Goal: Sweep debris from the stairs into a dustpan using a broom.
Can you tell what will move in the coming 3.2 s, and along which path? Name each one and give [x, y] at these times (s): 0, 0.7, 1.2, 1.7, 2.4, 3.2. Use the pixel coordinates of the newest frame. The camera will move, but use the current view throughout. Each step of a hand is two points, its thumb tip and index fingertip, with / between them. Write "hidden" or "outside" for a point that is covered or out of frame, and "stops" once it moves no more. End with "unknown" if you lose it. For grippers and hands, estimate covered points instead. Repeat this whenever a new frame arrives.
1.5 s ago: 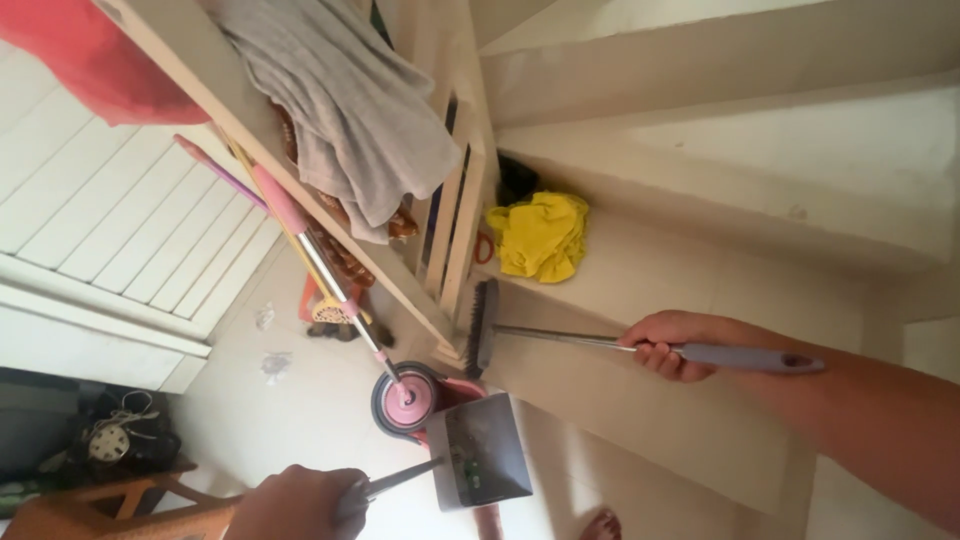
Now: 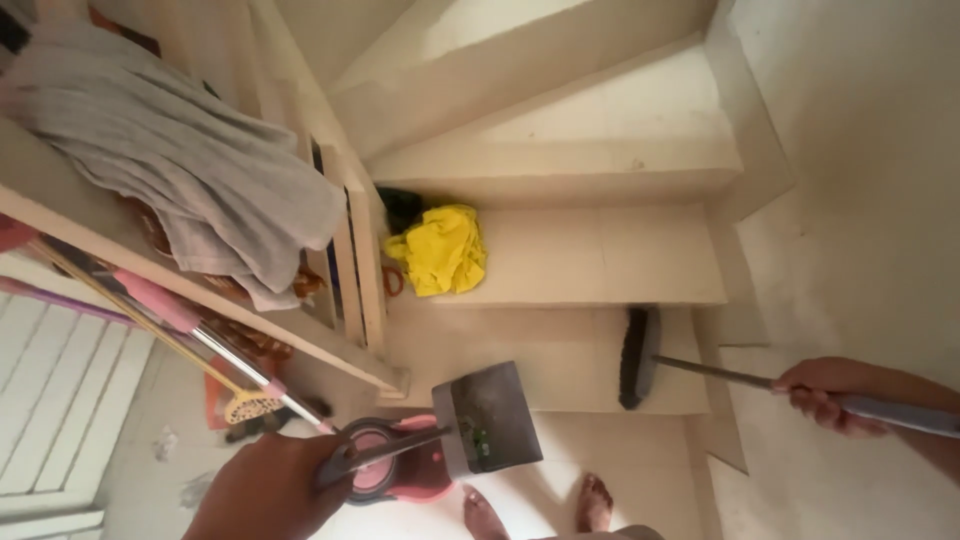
gray broom: [742, 378] [696, 371] [773, 401] [795, 412] [759, 389] [621, 369]
gray long-handled dustpan: [483, 422] [470, 403] [520, 345] [543, 333] [511, 306] [488, 294]
left hand: [344, 480]/[347, 460] [326, 441]/[327, 419] [410, 337]/[404, 326] [459, 298]/[449, 288] [452, 268]/[444, 256] [463, 237]/[462, 228]
right hand: [778, 385]/[804, 387] [722, 376]/[741, 383] [805, 411]/[815, 422] [806, 428]/[833, 445] [768, 404]/[790, 413] [629, 387]/[639, 396]

